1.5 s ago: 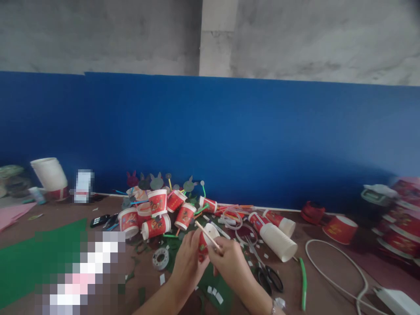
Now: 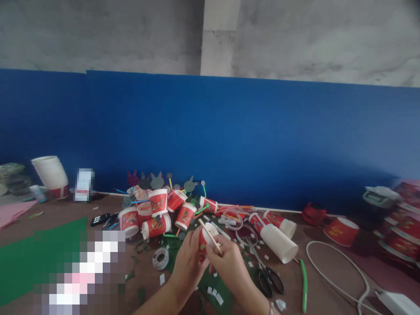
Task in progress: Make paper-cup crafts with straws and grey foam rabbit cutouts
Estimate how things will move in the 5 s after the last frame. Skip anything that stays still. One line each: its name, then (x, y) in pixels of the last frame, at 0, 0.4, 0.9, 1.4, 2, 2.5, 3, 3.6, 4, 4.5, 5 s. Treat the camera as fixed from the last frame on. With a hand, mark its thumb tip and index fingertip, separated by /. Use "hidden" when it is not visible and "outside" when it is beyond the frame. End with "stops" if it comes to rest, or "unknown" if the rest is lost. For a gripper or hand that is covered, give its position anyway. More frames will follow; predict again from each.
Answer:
red patterned paper cup: (206, 241) (208, 239) (207, 240) (207, 238) (206, 238) (207, 241) (206, 241) (198, 231) (201, 235) (207, 246) (208, 251)
long wooden stick: (215, 242) (212, 246) (214, 242) (217, 241) (218, 243) (276, 251) (256, 268) (278, 252) (259, 245) (243, 228) (222, 236)
left hand: (201, 250)/(203, 227) (200, 250)/(205, 229) (200, 251)/(203, 228) (200, 250)/(203, 227) (201, 248)/(202, 227) (208, 252)/(199, 230) (213, 256)/(203, 232) (207, 244)/(196, 226) (201, 234)/(207, 234) (210, 257)/(209, 234) (213, 270)/(213, 242)
right hand: (209, 249)/(208, 254) (214, 252)/(215, 260) (210, 249)/(210, 256) (209, 249)/(208, 253) (208, 244)/(208, 246) (250, 223)/(240, 236) (227, 237)/(221, 247) (244, 227)/(238, 245) (236, 219)/(229, 218) (228, 230)/(226, 236) (218, 239)/(214, 246)

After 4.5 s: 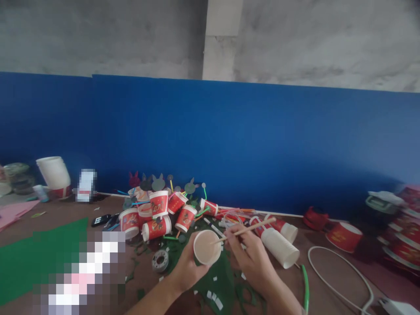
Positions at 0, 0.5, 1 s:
red patterned paper cup: (207, 249) (208, 254) (210, 261)
long wooden stick: (243, 231) (223, 239) (219, 241)
left hand: (210, 261)/(209, 237) (213, 274)/(213, 245) (217, 286)/(212, 251)
right hand: (229, 233)/(226, 239) (218, 242)/(214, 249) (213, 246)/(214, 259)

